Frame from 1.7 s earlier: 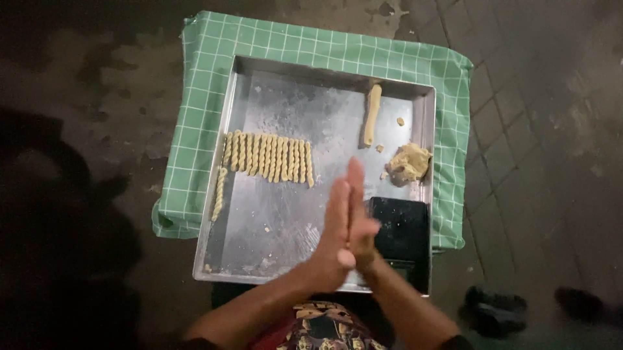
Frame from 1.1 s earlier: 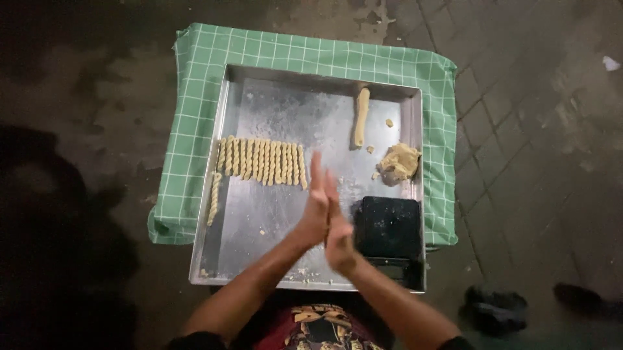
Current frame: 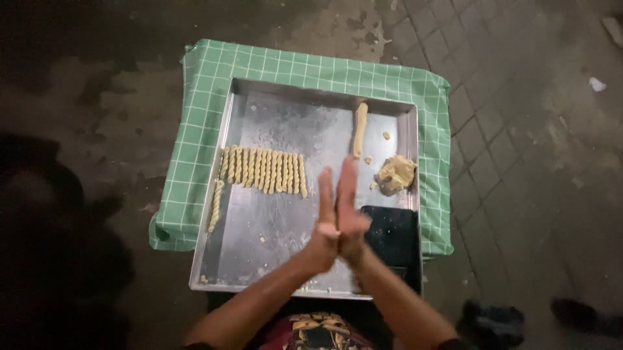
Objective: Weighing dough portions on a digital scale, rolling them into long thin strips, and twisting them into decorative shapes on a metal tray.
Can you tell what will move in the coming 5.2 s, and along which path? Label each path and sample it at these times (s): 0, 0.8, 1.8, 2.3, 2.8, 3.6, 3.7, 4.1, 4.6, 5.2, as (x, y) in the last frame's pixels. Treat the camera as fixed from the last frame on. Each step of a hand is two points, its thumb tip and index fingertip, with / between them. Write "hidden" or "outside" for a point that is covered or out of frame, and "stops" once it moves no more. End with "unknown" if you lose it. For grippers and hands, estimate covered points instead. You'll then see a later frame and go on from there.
thin dough strip: hidden hidden hidden (323, 221) (322, 241) (342, 238) (347, 235) (325, 239) hidden hidden
left hand: (323, 227)/(318, 170) (324, 220)/(321, 174) (299, 213)/(325, 171) (304, 226)/(320, 167) (308, 241)/(317, 181) (327, 260)/(330, 180) (325, 262)/(330, 182) (295, 238)/(315, 175) (297, 233)/(305, 183) (297, 239)/(302, 182)
right hand: (353, 237)/(345, 173) (358, 210)/(341, 157) (341, 214)/(335, 167) (349, 229)/(337, 173) (349, 240)/(328, 181) (367, 231)/(356, 176) (380, 202)/(362, 153) (346, 241)/(337, 184) (322, 246)/(327, 182) (313, 249)/(324, 190)

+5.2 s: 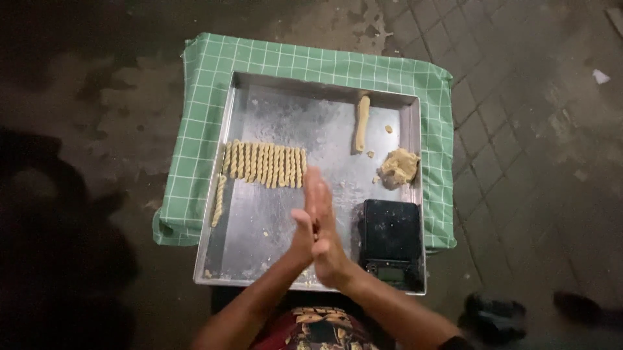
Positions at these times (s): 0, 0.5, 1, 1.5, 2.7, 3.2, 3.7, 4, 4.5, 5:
thin dough strip: hidden (311, 214) (332, 220) (329, 227) (321, 222) (320, 233) (316, 224) stops
left hand: (300, 230)/(305, 173) (279, 190)/(320, 173) (295, 200)/(296, 183) (297, 201)/(337, 197) (314, 198)/(339, 213) (338, 209)/(334, 210) (315, 254)/(318, 228) (309, 247)/(315, 216) (310, 250)/(314, 217) (310, 260)/(314, 223)
right hand: (317, 239)/(328, 181) (328, 220)/(336, 186) (333, 227)/(332, 221) (351, 195)/(350, 175) (328, 215)/(328, 197) (332, 233)/(334, 225) (320, 253)/(320, 229) (312, 247)/(318, 218) (313, 247)/(316, 215) (316, 259)/(319, 226)

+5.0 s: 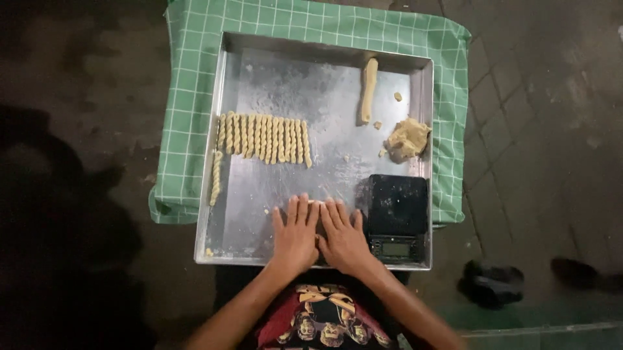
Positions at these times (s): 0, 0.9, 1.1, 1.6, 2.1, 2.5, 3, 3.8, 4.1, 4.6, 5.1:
thin dough strip: (318, 202) (318, 203) (318, 200) (317, 192) (316, 204) (317, 202) (314, 187) (308, 196) (307, 195) (318, 192) (317, 197)
left hand: (314, 239)/(317, 202) (313, 243)/(317, 204) (312, 223)/(316, 188) (310, 228)/(315, 197) (308, 221)/(314, 184) (310, 219)/(315, 184) (304, 220)/(309, 183) (299, 224)/(303, 188) (303, 223)/(299, 185) (319, 224)/(317, 191) (312, 234)/(312, 194)
right hand: (319, 237)/(321, 204) (321, 233)/(323, 202) (319, 213)/(322, 184) (312, 226)/(319, 197) (306, 220)/(319, 184) (304, 219)/(318, 184) (304, 222)/(318, 185) (294, 228)/(311, 189) (298, 224)/(313, 188) (316, 223)/(332, 192) (313, 238)/(331, 200)

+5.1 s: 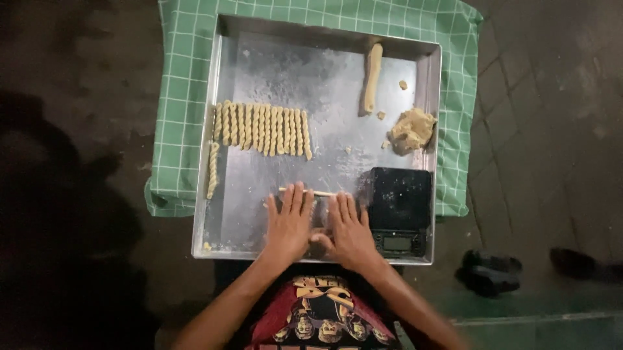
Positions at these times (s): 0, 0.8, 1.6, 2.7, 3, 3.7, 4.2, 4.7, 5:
thin dough strip: (317, 192) (314, 188) (309, 190) (306, 188) (304, 185) (302, 182) (306, 180) (315, 180) (313, 187)
left hand: (312, 230)/(312, 189) (304, 221)/(311, 188) (303, 224)/(302, 186) (297, 223)/(297, 185) (296, 219)/(294, 178) (290, 218)/(288, 180) (307, 209)/(293, 173) (312, 215)/(313, 181) (315, 227)/(312, 188)
right hand: (312, 235)/(331, 195) (299, 228)/(315, 190) (301, 228)/(314, 191) (291, 227)/(309, 187) (294, 221)/(308, 183) (293, 217)/(307, 180) (308, 208)/(323, 175) (311, 221)/(330, 184) (311, 230)/(331, 191)

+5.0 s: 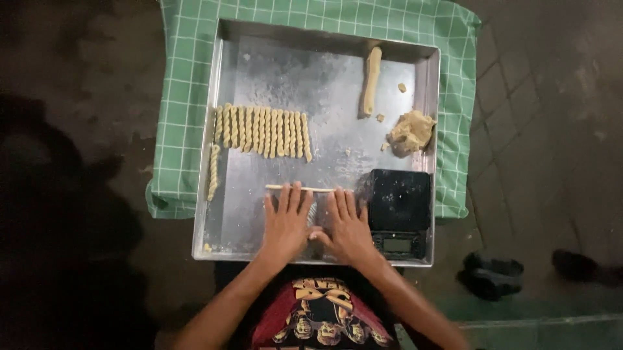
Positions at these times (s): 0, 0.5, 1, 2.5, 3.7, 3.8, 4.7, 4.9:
thin dough strip: (312, 190) (312, 181) (300, 191) (310, 188) (314, 189) (314, 192) (299, 190) (298, 185)
left hand: (315, 229)/(311, 190) (318, 218)/(306, 181) (283, 230)/(285, 188) (306, 229)/(299, 186) (313, 221)/(306, 188) (315, 225)/(305, 190) (280, 222)/(278, 187) (277, 222)/(275, 185)
right hand: (311, 232)/(330, 193) (309, 218)/(330, 182) (276, 236)/(291, 191) (300, 228)/(319, 190) (315, 222)/(334, 184) (317, 234)/(335, 194) (273, 240)/(285, 195) (273, 237)/(283, 191)

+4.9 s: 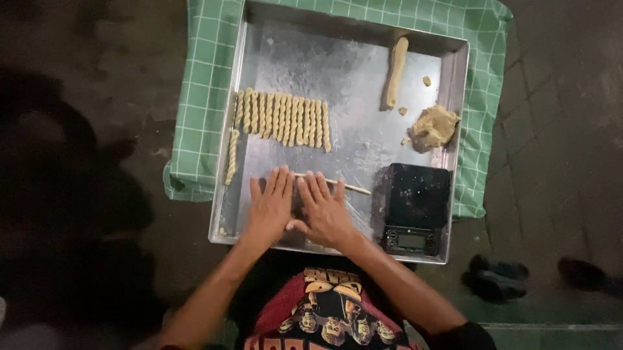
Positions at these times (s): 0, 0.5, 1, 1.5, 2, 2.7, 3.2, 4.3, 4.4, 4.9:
left hand: (292, 213)/(292, 177) (286, 213)/(284, 176) (290, 220)/(281, 183) (303, 217)/(283, 180) (302, 213)/(280, 180) (321, 207)/(311, 169) (303, 202)/(283, 169) (306, 200)/(290, 168) (297, 196)/(282, 167) (279, 176)/(277, 161)
right hand: (288, 228)/(300, 183) (286, 228)/(297, 184) (289, 247)/(300, 198) (325, 239)/(342, 200) (331, 242)/(347, 211) (318, 212)/(336, 173) (337, 232)/(354, 197) (327, 216)/(343, 184) (341, 212)/(355, 186) (361, 194)/(362, 177)

